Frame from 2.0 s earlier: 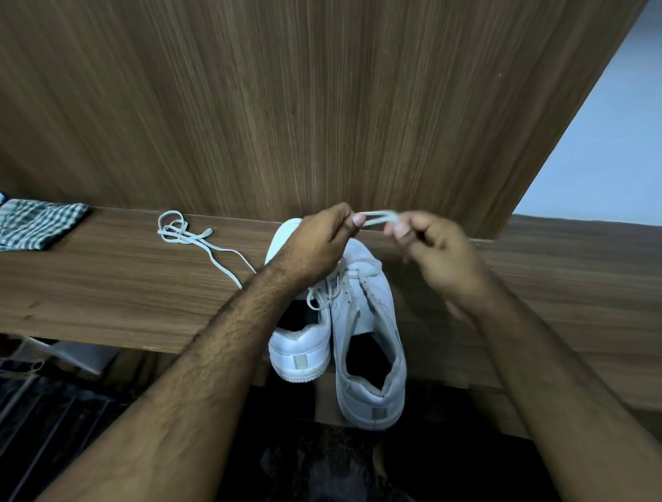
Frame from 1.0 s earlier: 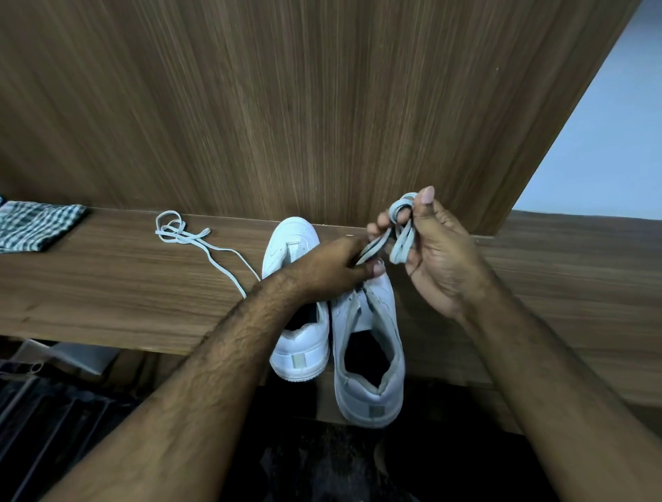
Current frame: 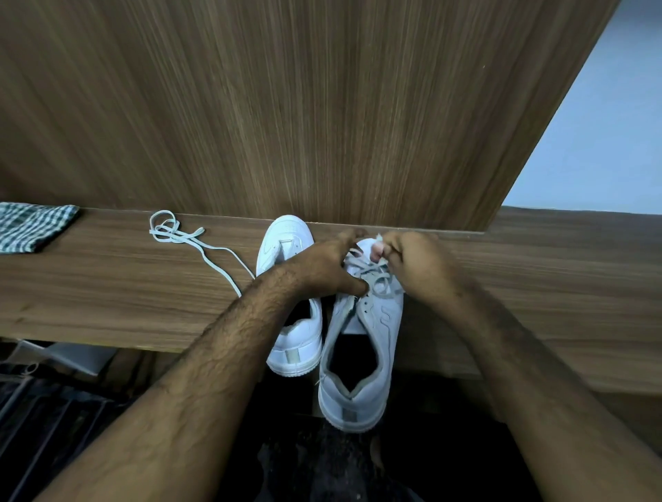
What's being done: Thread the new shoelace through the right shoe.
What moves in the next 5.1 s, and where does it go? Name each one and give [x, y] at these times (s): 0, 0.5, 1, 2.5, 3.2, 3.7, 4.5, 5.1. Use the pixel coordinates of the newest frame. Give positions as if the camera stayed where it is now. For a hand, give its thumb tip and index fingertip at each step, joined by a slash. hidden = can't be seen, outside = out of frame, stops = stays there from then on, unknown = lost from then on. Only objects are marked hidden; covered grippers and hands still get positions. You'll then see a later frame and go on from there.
white shoelace: [372, 267] [392, 219] [451, 189] [413, 201] [450, 196] [407, 237] [378, 229] [363, 218]
left hand: [364, 290]/[368, 234] [368, 291]/[379, 246] [427, 259]/[401, 271] [391, 300]/[381, 274] [382, 286]/[373, 257] [370, 171]/[396, 192] [381, 199]/[344, 186] [326, 179]/[320, 197]
right hand: [374, 245]/[377, 264] [400, 196]/[381, 207] [491, 119]/[459, 124] [419, 158]/[405, 167] [465, 149]/[449, 157] [425, 219]/[440, 250] [386, 217]/[381, 216] [402, 228]/[397, 235]

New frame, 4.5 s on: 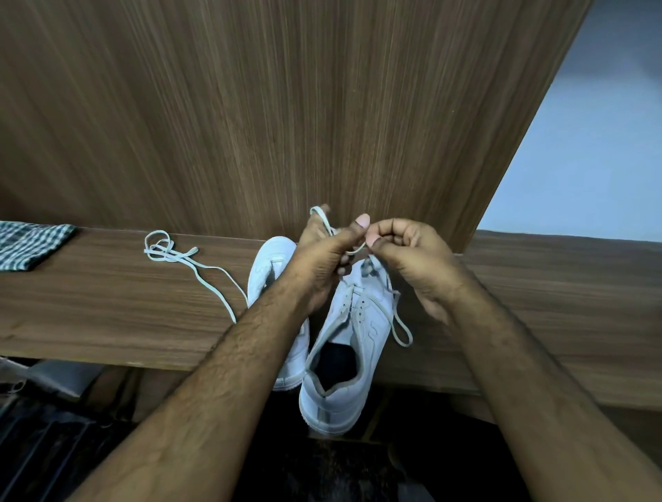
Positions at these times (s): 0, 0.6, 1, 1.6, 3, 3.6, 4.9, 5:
white shoelace: [362, 250] [348, 241] [381, 253] [371, 248] [323, 266] [359, 235] [398, 292] [408, 292]
left hand: [364, 224]/[331, 211] [314, 205]/[309, 222] [381, 252]/[374, 260] [372, 246]/[370, 262] [319, 213]/[317, 225] [346, 223]/[346, 238] [340, 274]/[342, 280] [340, 276]/[339, 282]
right hand: [368, 240]/[364, 239] [384, 250]/[379, 257] [372, 250]/[368, 242] [381, 226]/[369, 224] [406, 271]/[409, 260] [374, 232]/[371, 244] [347, 315]/[367, 297] [360, 301]/[369, 293]

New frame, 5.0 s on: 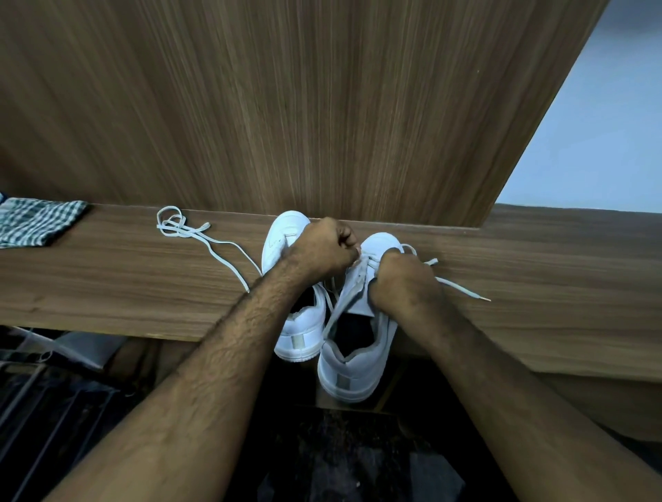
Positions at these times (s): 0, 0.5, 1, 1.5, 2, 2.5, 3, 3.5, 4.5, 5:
white sneaker (right foot): [360, 314] [370, 318] [370, 320] [368, 317] [367, 317] [368, 317] [368, 316] [369, 317] stops
white shoelace: [426, 264] [389, 272] [393, 272] [379, 271] [373, 265] [367, 265] [368, 264] [380, 270] [413, 300] [377, 248]
left hand: [357, 249]/[355, 255] [380, 262]/[375, 269] [382, 265]/[377, 271] [353, 273]/[361, 264] [348, 237]/[347, 240] [342, 253]/[347, 250] [335, 242]/[345, 243] [379, 281]/[369, 261] [361, 262]/[385, 232] [313, 162]/[341, 161]
right hand: [377, 274]/[386, 266] [394, 283]/[393, 281] [393, 282]/[391, 285] [394, 253]/[387, 259] [388, 254]/[398, 277] [391, 272]/[408, 293] [387, 268]/[405, 287] [387, 274]/[398, 287] [393, 253]/[403, 268] [419, 201]/[416, 221]

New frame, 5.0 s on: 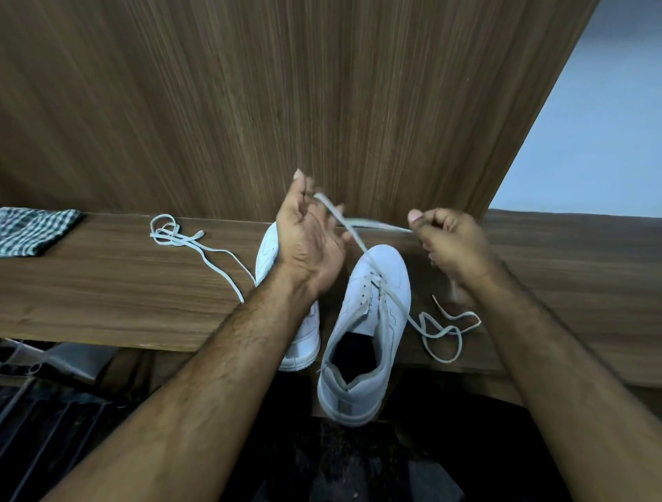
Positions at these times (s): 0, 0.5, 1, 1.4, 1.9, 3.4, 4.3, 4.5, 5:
white shoelace: [369, 257] [377, 272] [375, 278] [380, 282] [376, 279] [388, 287] [404, 312] [398, 309] [359, 278]
left hand: [304, 171]/[332, 170] [342, 204]/[347, 232] [337, 195]/[338, 210] [383, 229]/[381, 230] [337, 206]/[339, 210] [381, 264]/[372, 257] [353, 305]/[355, 286] [348, 290]/[359, 283] [338, 288]/[359, 286]
right hand: [411, 209]/[408, 229] [413, 211]/[401, 213] [383, 221]/[383, 247] [380, 246]/[386, 229] [398, 268]/[383, 269] [378, 272]/[386, 284] [386, 285]/[383, 289] [382, 279]/[377, 286] [372, 271]/[375, 272]

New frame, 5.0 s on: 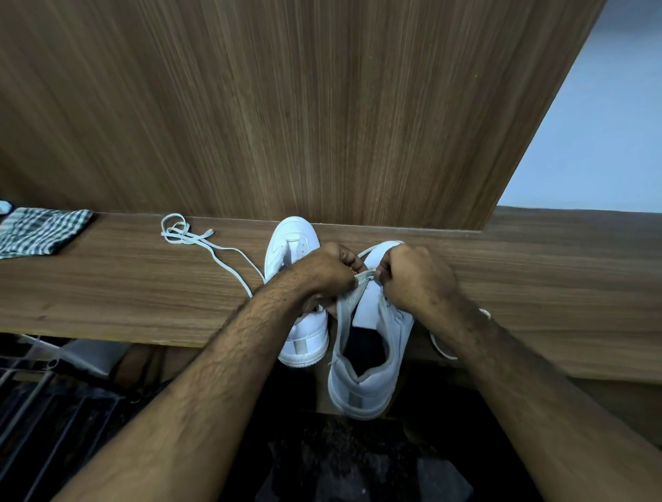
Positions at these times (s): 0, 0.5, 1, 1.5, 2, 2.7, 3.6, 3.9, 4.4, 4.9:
white shoelace: [367, 274] [369, 251] [394, 274] [402, 281] [392, 274] [390, 275] [386, 277] [376, 273] [360, 268] [362, 260]
left hand: [347, 284]/[368, 282] [351, 275]/[363, 284] [330, 251]/[337, 244] [362, 284]/[336, 288] [331, 202]/[325, 217] [341, 227]/[345, 256] [353, 271]/[338, 281] [344, 238]/[346, 256] [352, 242]/[360, 246] [359, 216]/[358, 228]
right hand: [381, 268]/[384, 269] [370, 269]/[379, 276] [406, 232]/[437, 245] unknown

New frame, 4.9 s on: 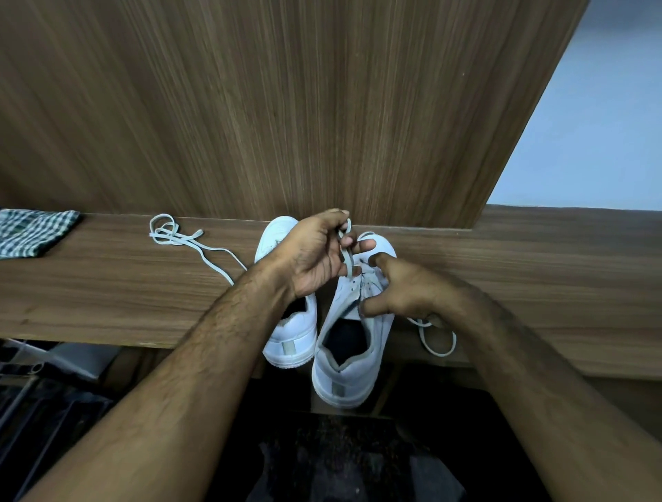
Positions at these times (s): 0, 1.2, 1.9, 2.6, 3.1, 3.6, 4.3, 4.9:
white sneaker (right foot): [353, 317] [371, 313] stops
white shoelace: [350, 259] [396, 253] [357, 231] [357, 245] [369, 234] [352, 263] [329, 249] [345, 265]
left hand: [347, 215]/[345, 227] [354, 269]/[369, 223] [346, 239]/[318, 211] [369, 250]/[368, 254] [343, 248]/[321, 222] [375, 315]/[352, 276] [334, 293]/[343, 283] [333, 285]/[346, 289]
right hand: [361, 309]/[366, 271] [371, 222]/[377, 246] [392, 225]/[379, 234] [368, 227]/[357, 243] [412, 213]/[406, 192] [373, 257]/[359, 259] [364, 269]/[365, 279] [349, 265]/[365, 286]

